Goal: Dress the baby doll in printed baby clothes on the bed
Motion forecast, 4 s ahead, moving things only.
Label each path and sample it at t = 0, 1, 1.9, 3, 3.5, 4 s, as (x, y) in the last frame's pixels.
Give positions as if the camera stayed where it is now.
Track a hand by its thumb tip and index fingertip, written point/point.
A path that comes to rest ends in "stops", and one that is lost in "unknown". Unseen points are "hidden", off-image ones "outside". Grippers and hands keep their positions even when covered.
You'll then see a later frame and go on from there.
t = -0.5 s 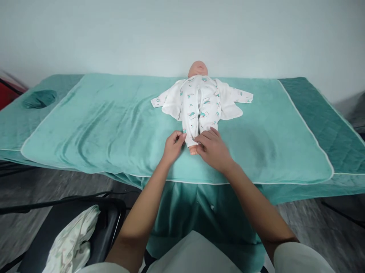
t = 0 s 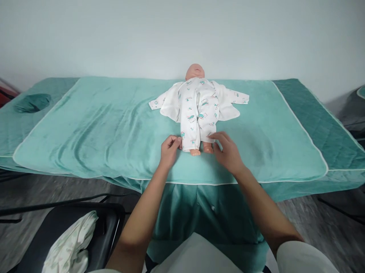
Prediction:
white printed baby pants: (198, 114) (197, 116) (198, 114) (197, 122) stops
left hand: (181, 138)/(179, 146) (176, 128)/(177, 135) (174, 116)/(174, 122) (180, 83)/(181, 84) (180, 86)/(178, 88) (181, 93)/(184, 83)
right hand: (213, 145)/(207, 141) (213, 151)/(215, 153) (194, 149)/(195, 152) (200, 80)/(199, 78) (203, 82)/(200, 79) (204, 83)/(201, 80)

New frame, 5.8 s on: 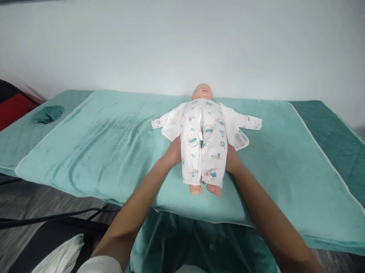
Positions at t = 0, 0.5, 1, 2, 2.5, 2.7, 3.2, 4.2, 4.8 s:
white printed baby pants: (204, 140) (203, 145) (200, 165) stops
white printed baby shirt: (205, 121) (205, 121) (205, 121) (201, 123) (200, 125) (201, 124) (202, 129) stops
left hand: (194, 146)/(195, 137) (180, 152)/(184, 156) (178, 148)/(181, 150) (165, 135)/(164, 138) (197, 139)/(197, 141) (194, 135)/(197, 136) (199, 103)/(200, 104) (200, 100)/(202, 100) (201, 100)/(202, 100)
right hand: (209, 153)/(207, 146) (211, 158)/(207, 149) (228, 151)/(224, 150) (210, 137)/(210, 139) (213, 108)/(210, 107) (212, 109)/(209, 107) (211, 108)/(207, 107) (210, 107)/(206, 105) (203, 103)/(201, 102)

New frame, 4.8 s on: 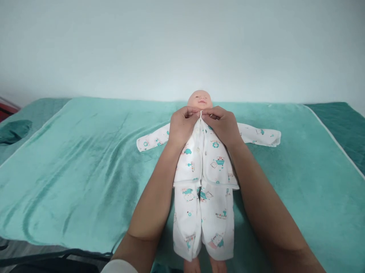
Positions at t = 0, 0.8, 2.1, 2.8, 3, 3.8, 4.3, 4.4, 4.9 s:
left hand: (200, 114)/(201, 113) (199, 120)/(198, 114) (195, 113)/(197, 115) (199, 130)/(197, 135) (199, 135)/(197, 134) (200, 133)/(201, 135) (199, 135)/(199, 138) (198, 137)/(199, 139) (201, 138)/(203, 141)
right hand: (203, 117)/(201, 115) (203, 122)/(205, 120) (202, 118)/(200, 125) (203, 141)/(210, 136) (204, 140)/(208, 141) (205, 140)/(205, 135) (202, 144)/(202, 136) stops

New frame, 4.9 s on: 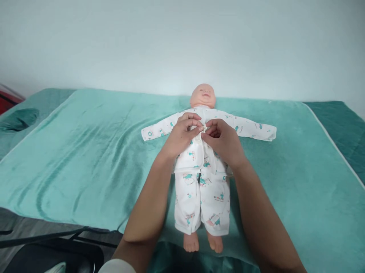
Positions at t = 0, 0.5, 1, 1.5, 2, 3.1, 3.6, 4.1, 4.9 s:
left hand: (203, 128)/(204, 131) (204, 128)/(204, 131) (201, 132)/(201, 134) (205, 143)/(199, 146) (205, 145)/(203, 144) (205, 147)/(199, 145) (202, 146)/(201, 146) (200, 151)/(200, 145) (202, 139)/(197, 148)
right hand: (203, 135)/(205, 128) (203, 136)/(202, 126) (208, 146)/(214, 148) (207, 140)/(215, 153) (204, 137)/(207, 152) (205, 136)/(206, 143) (197, 144)/(206, 144) (202, 141)/(206, 142) (213, 133)/(214, 134)

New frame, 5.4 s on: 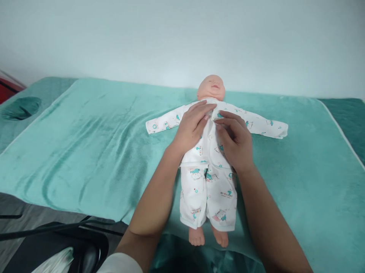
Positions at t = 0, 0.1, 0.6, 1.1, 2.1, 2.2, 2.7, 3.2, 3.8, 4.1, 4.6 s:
white printed baby pants: (208, 199) (208, 199) (208, 199) (208, 199) (208, 199) (208, 199) (208, 199) (208, 199) (211, 190) stops
left hand: (211, 115)/(218, 107) (211, 116)/(219, 106) (209, 116)/(219, 101) (208, 115)/(215, 101) (167, 133)/(167, 119) (160, 134)/(157, 120) (151, 127)/(151, 115) (157, 142)/(155, 128) (187, 216)/(186, 211) (186, 224)/(185, 224) (189, 241)/(192, 238)
right hand: (220, 128)/(214, 123) (220, 127)/(214, 124) (217, 120)/(216, 106) (214, 116)/(212, 109) (249, 128)/(251, 118) (258, 133)/(262, 122) (271, 141)/(274, 130) (262, 151)/(268, 137) (208, 235)/(206, 230) (208, 230)/(206, 231) (223, 255)/(216, 253)

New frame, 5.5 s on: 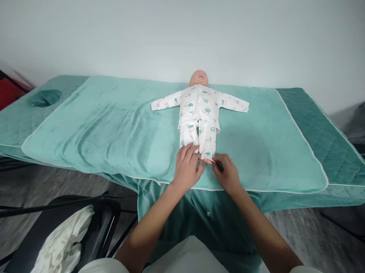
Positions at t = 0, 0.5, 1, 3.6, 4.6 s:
crumpled cream baby garment: (64, 243) (64, 243) (64, 243) (248, 126) (257, 128)
left hand: (201, 161)/(202, 159) (171, 116)/(173, 116) (183, 102)/(186, 102) (189, 232)/(188, 233) (196, 81)/(199, 79)
right hand: (214, 162)/(213, 161) (222, 119)/(224, 119) (211, 102)/(212, 104) (256, 134)/(261, 123) (240, 108)/(249, 100)

